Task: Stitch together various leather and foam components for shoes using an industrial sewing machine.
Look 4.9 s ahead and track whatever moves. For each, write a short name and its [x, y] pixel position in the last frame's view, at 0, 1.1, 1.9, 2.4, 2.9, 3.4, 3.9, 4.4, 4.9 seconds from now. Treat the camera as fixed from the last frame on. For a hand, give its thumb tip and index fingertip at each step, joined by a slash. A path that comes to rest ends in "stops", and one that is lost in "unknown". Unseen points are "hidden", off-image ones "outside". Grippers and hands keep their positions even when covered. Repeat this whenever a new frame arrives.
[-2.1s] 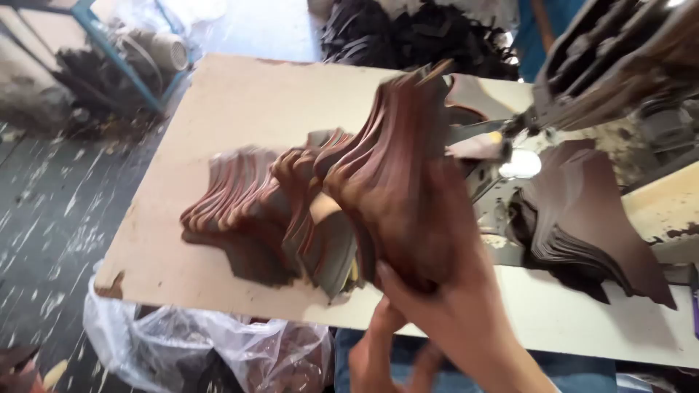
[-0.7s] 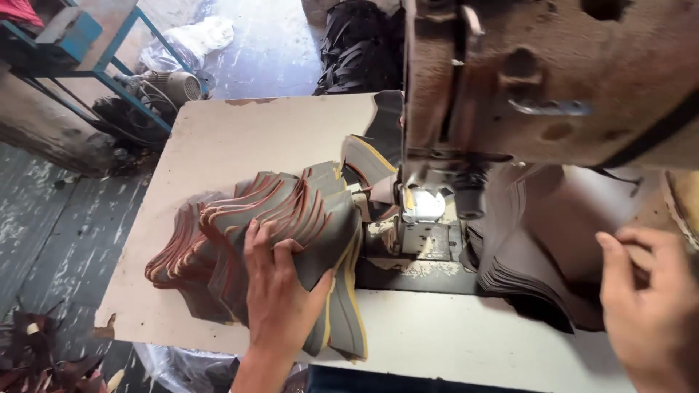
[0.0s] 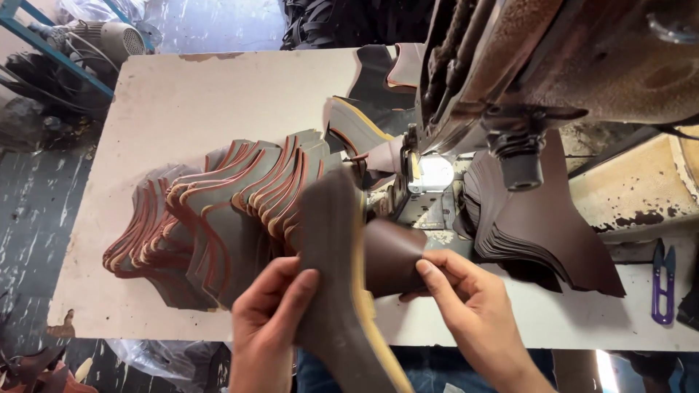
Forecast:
grey yellow-edged shoe panel: [333, 284] [396, 238] [401, 193] [393, 141] [396, 108] [378, 95] [384, 102] stops
grey yellow-edged shoe panel: hidden hidden hidden hidden hidden hidden [334, 182] [223, 208] [388, 220]
brown leather piece: [552, 224] [552, 224] [552, 224] [552, 224] [552, 224] [562, 199] [573, 187] [339, 204] hidden
left hand: [310, 280]/[320, 265] [400, 207]/[410, 174] [412, 220]/[411, 155] [404, 166]/[364, 104] [407, 185]/[404, 158] [400, 168]/[372, 120] [343, 217]/[308, 168] [219, 228]/[208, 219] [383, 227]/[358, 190]
right hand: [422, 273]/[406, 267] [407, 295]/[401, 290] [441, 239]/[431, 234] [444, 222]/[436, 210] [424, 216]/[411, 214] [564, 204]/[588, 195] [587, 216]/[591, 211] [359, 238]/[350, 235] [410, 266]/[393, 264]

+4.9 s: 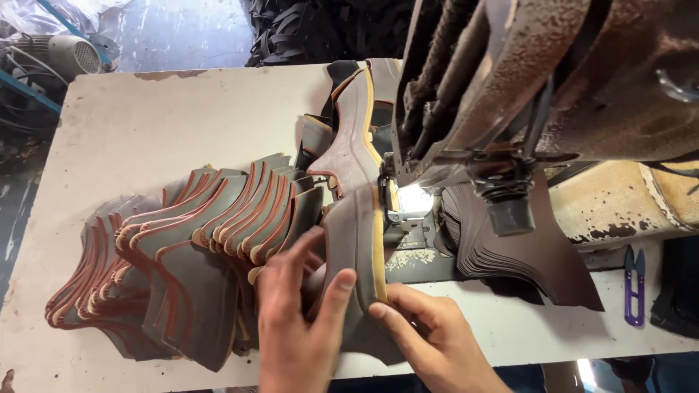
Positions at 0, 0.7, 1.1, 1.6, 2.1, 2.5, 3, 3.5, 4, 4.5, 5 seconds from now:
grey yellow-edged shoe panel: [355, 273] [365, 287] [364, 280] [366, 219] [358, 178] [359, 174] [363, 165] stops
grey yellow-edged shoe panel: hidden hidden hidden hidden hidden hidden [319, 234] [300, 245] [355, 306] [370, 283] [365, 267]
brown leather piece: [546, 251] [546, 251] [546, 251] [546, 251] [546, 251] [546, 251] [539, 220] [444, 258] hidden hidden hidden
left hand: [351, 278]/[324, 235] [387, 244]/[371, 206] [371, 208]/[365, 192] [379, 239]/[372, 187] [374, 241]/[372, 200] [376, 206]/[372, 182] [346, 257]/[303, 223] [271, 286]/[242, 221] [323, 276]/[356, 276] [378, 239]/[379, 209] [371, 215]/[367, 176]
right hand: [381, 317]/[365, 314] [387, 332]/[383, 327] [388, 313]/[385, 313] [419, 263]/[413, 261] [393, 267]/[384, 269] [429, 245]/[417, 230] [560, 222]/[569, 218] [478, 275]/[479, 256] [406, 334]/[395, 337] [392, 326]/[389, 322] [399, 291]/[390, 287]

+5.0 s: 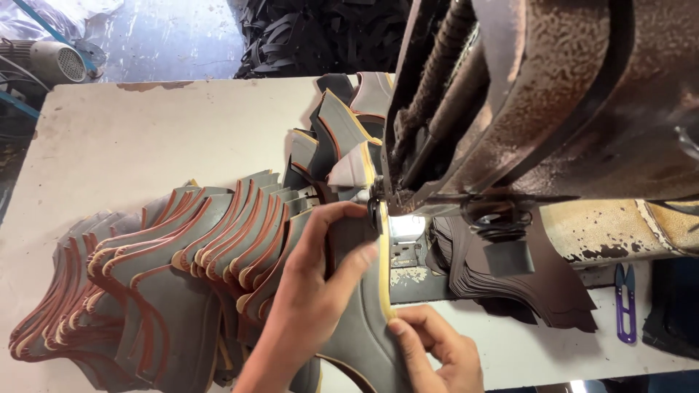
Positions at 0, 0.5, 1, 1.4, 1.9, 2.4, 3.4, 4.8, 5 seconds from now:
grey yellow-edged shoe panel: [360, 306] [363, 238] [355, 193] [334, 162] [352, 132] stops
grey yellow-edged shoe panel: hidden hidden hidden hidden [295, 261] [322, 328] [371, 353] [364, 237] [368, 230]
brown leather piece: [546, 273] [546, 273] [546, 273] [546, 273] [554, 252] [369, 330] hidden hidden hidden
left hand: [368, 257]/[365, 216] [365, 260]/[366, 220] [373, 282]/[374, 247] [370, 227]/[366, 214] [289, 294]/[288, 294] [278, 329]/[270, 292] [376, 316]/[386, 272] [370, 265]/[367, 209] [369, 258]/[367, 208]
right hand: [396, 333]/[387, 327] [419, 303]/[413, 290] [390, 299]/[384, 305] [527, 255]/[538, 220] [568, 246]/[590, 227] [391, 346]/[379, 335] outside/[399, 385] [420, 298]/[413, 289] [420, 305]/[415, 293]

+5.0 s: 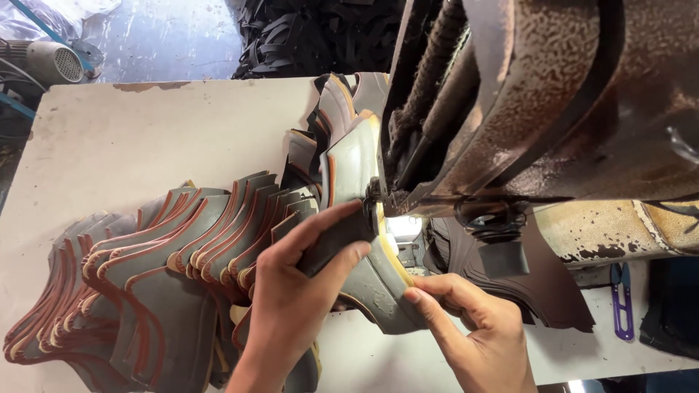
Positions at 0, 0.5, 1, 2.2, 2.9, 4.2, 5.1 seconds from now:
grey yellow-edged shoe panel: [360, 229] [349, 207] [347, 191] [346, 194] [346, 194] hidden hidden
grey yellow-edged shoe panel: [279, 282] [279, 282] [279, 282] [348, 324] [353, 321] [343, 188] [334, 161]
brown leather piece: [546, 273] [546, 273] [527, 251] hidden hidden hidden hidden
brown leather piece: hidden hidden hidden [543, 276] [543, 276] [543, 276] [548, 247]
left hand: [361, 258]/[359, 207] [365, 286]/[360, 239] [360, 221]/[354, 200] [322, 313]/[331, 287] [351, 271]/[364, 235] [362, 277]/[361, 234] [296, 294]/[268, 255]
right hand: [413, 304]/[408, 292] [381, 309]/[374, 312] [523, 247]/[531, 217] [388, 359]/[379, 351] [378, 366]/[373, 362] [382, 302]/[372, 303] [581, 247]/[592, 237]

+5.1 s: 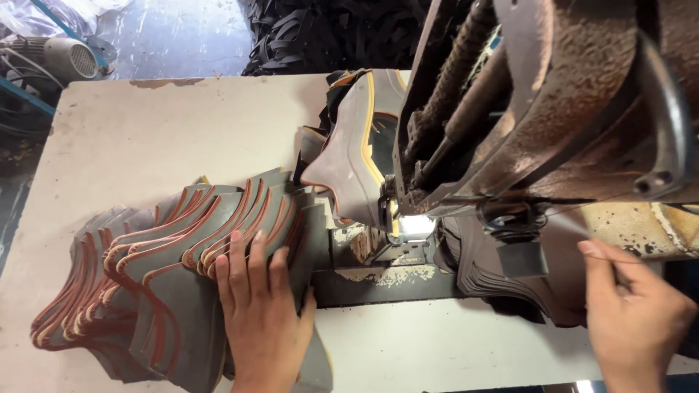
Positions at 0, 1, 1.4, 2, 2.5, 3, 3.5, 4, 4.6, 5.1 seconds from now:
grey yellow-edged shoe panel: [306, 251] [372, 324] [373, 334] [366, 312] [369, 245] [356, 200] [352, 199] stops
brown leather piece: [562, 249] [398, 278] [415, 340] hidden hidden hidden hidden hidden hidden hidden
grey yellow-edged shoe panel: hidden hidden hidden hidden hidden hidden hidden [294, 250] [302, 263] [337, 335]
brown leather piece: hidden [557, 277] [557, 277] [557, 277] [557, 277] [557, 277] [552, 258] [548, 244] [394, 299] [408, 299]
left hand: [308, 291]/[282, 251] [358, 325]/[380, 296] [359, 305]/[384, 250] [363, 251]/[372, 222] [378, 279]/[375, 221] [368, 261]/[371, 226] [366, 225]/[362, 201] [298, 279]/[276, 246] [333, 296]/[284, 246] [272, 353]/[295, 306]
right hand: [596, 249]/[607, 239] [419, 373]/[416, 373] [409, 381]/[399, 356] [393, 351]/[388, 347] [422, 289]/[413, 289] [396, 294]/[384, 294] [502, 264]/[505, 236] [567, 249]/[567, 238] [419, 318]/[415, 311] [420, 318]/[411, 315]

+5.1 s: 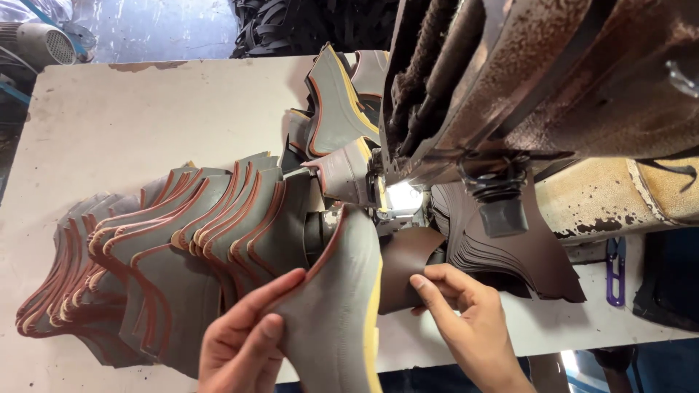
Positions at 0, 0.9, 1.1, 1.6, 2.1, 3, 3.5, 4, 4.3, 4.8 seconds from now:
grey yellow-edged shoe panel: [339, 306] [374, 335] [378, 330] [362, 292] [363, 238] [348, 139] [327, 102] [348, 120] stops
brown leather piece: [406, 267] [410, 313] [411, 322] hidden hidden hidden hidden hidden hidden hidden
grey yellow-edged shoe panel: [286, 235] [286, 235] [286, 235] [286, 235] [286, 235] [286, 235] [286, 235] [274, 231] [328, 278] [360, 306]
brown leather piece: [535, 251] [535, 251] [535, 251] [535, 251] [535, 251] [535, 251] [539, 221] [551, 207] [376, 274] hidden
left hand: [275, 322]/[296, 279] [354, 304]/[385, 275] [366, 284]/[388, 243] [362, 241]/[373, 210] [377, 281]/[366, 194] [363, 224]/[357, 187] [346, 185]/[325, 154] [260, 251]/[246, 235] [303, 298]/[298, 283] [338, 264]/[360, 232]
right hand: [418, 289]/[410, 287] [408, 363]/[401, 359] [411, 362]/[400, 356] [384, 341]/[377, 335] [406, 284]/[394, 283] [379, 248]/[381, 250] [527, 226]/[555, 202] [547, 232]/[559, 231] [386, 311]/[373, 318] [402, 338]/[398, 346]

